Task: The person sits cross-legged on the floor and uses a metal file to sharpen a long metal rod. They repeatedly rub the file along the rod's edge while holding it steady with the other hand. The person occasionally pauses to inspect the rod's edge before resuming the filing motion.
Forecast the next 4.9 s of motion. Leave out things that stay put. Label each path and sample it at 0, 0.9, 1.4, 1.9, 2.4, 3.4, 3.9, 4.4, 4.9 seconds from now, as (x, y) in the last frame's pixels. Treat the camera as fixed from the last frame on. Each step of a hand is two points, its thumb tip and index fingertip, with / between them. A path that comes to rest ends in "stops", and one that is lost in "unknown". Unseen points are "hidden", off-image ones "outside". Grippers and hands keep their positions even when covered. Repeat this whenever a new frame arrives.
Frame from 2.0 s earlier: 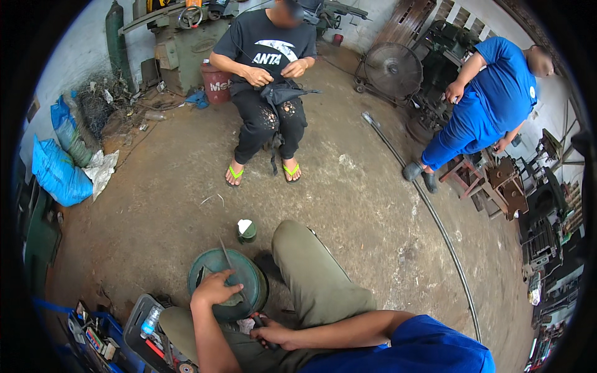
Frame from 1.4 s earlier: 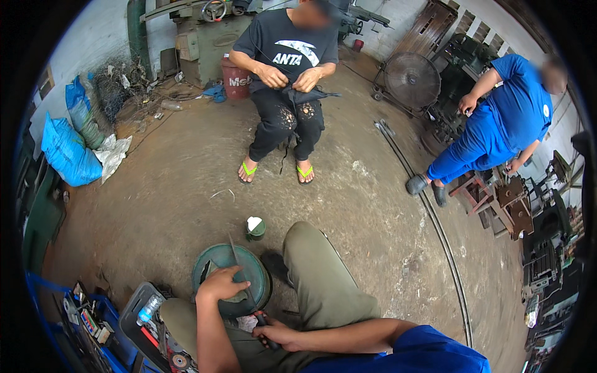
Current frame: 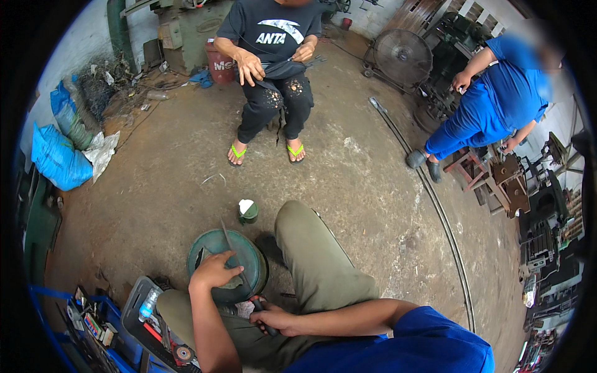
long flat metal file with black handle: (243, 282) (243, 278) (243, 279) (244, 280) (242, 277) (243, 280) (252, 255) (238, 269) (223, 254)
right hand: (250, 320)/(250, 312) (249, 320)/(249, 307) (249, 319)/(251, 311) (250, 320)/(251, 308) (249, 321)/(250, 311) (249, 319)/(250, 309) (267, 285)/(265, 268) (275, 298)/(261, 274) (248, 270)/(237, 252)

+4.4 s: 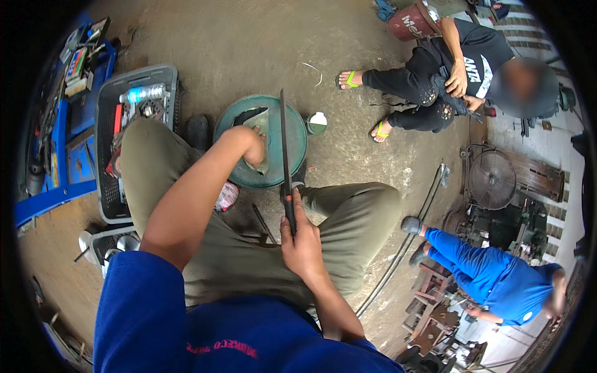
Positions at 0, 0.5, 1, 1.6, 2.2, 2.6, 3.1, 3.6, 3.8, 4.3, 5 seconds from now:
long flat metal file with black handle: (286, 164) (287, 137) (290, 161) (304, 172) (284, 140) (275, 137) (273, 133) stops
left hand: (252, 166)/(263, 139) (252, 162)/(257, 144) (253, 160)/(255, 155) (242, 136)/(242, 133) (261, 150)/(258, 145) (265, 157)/(258, 151) (267, 164)/(259, 153) (272, 168)/(266, 155) (272, 169)/(272, 152) (272, 172)/(274, 153) (275, 170)/(276, 155)
right hand: (286, 221)/(299, 190) (291, 174)/(299, 149) (297, 222)/(308, 190) (317, 230)/(324, 202) (287, 187)/(298, 150) (281, 198)/(282, 157) (277, 202)/(277, 157) (279, 201)/(280, 159) stops

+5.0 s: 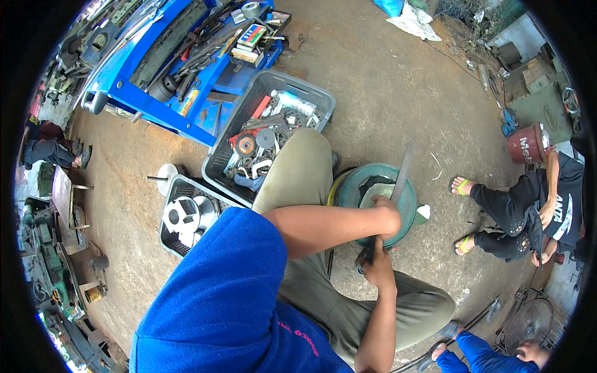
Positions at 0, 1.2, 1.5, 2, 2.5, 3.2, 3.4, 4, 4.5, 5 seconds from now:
left hand: (375, 234)/(381, 222) (377, 225)/(377, 217) (386, 219)/(383, 203) (391, 217)/(388, 203) (396, 225)/(387, 208) (397, 230)/(397, 212) (399, 225)/(398, 212) (380, 230)/(392, 223) (384, 219)/(392, 212) (386, 227)/(393, 225)
right hand: (361, 261)/(380, 230) (351, 257)/(376, 225) (358, 254)/(375, 228) (349, 334)/(351, 318) (333, 329)/(333, 306) (338, 272)/(336, 238) (381, 243)/(388, 200) (372, 238)/(375, 227) (366, 233)/(370, 220) (370, 243)/(375, 230)

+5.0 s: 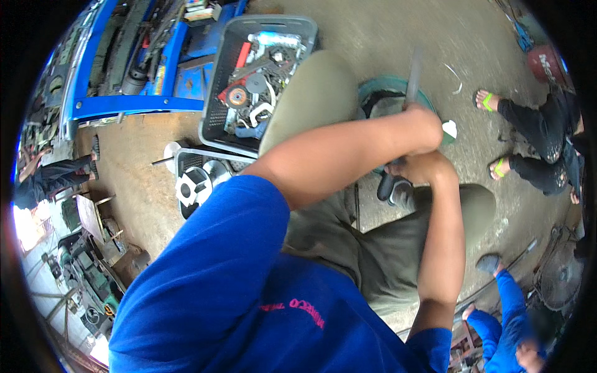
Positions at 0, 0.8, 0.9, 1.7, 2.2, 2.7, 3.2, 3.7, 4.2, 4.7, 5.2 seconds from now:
left hand: (406, 151)/(414, 147) (410, 157)/(414, 148) (410, 157)/(413, 147) (407, 158)/(411, 151) (401, 161)/(412, 151) (398, 159)/(408, 152) (399, 158)/(407, 151) (424, 151)/(428, 137) (419, 162)/(423, 148) stops

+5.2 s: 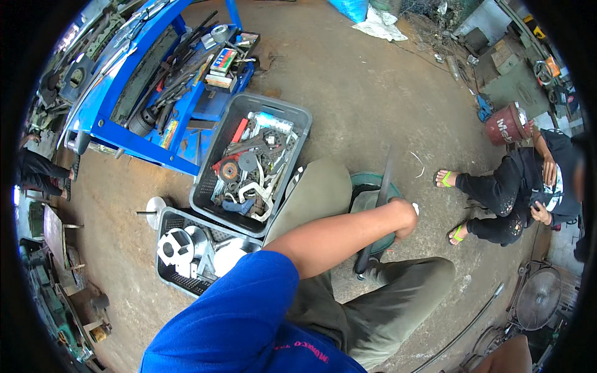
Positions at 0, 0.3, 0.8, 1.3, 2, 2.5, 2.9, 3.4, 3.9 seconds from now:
left hand: (392, 242)/(393, 229) (392, 245)/(395, 231) (396, 244)/(402, 233) (392, 233)/(396, 219) (395, 239)/(400, 225) stops

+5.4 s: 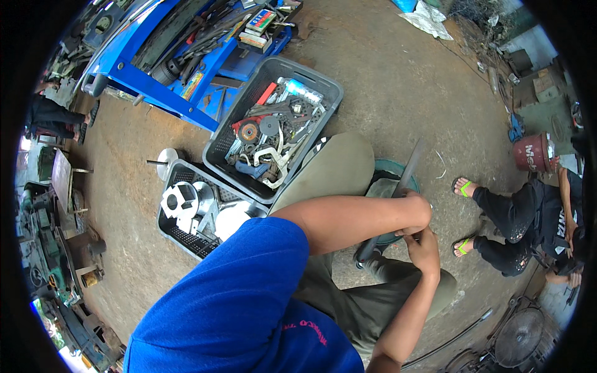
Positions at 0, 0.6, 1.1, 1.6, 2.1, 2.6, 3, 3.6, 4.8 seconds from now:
left hand: (391, 235)/(405, 223) (392, 235)/(406, 224) (392, 236)/(407, 223) (392, 235)/(407, 223) (394, 234)/(403, 226) (394, 233)/(403, 225) (393, 233)/(404, 225) (394, 232)/(402, 225) (378, 223)/(391, 212)
right hand: (408, 235)/(412, 221) (408, 236)/(411, 226) (406, 235)/(409, 228) (406, 234)/(408, 230) (405, 234)/(408, 231) (406, 233)/(408, 231) (404, 234)/(406, 232) (403, 235)/(404, 232) (365, 234)/(371, 226)

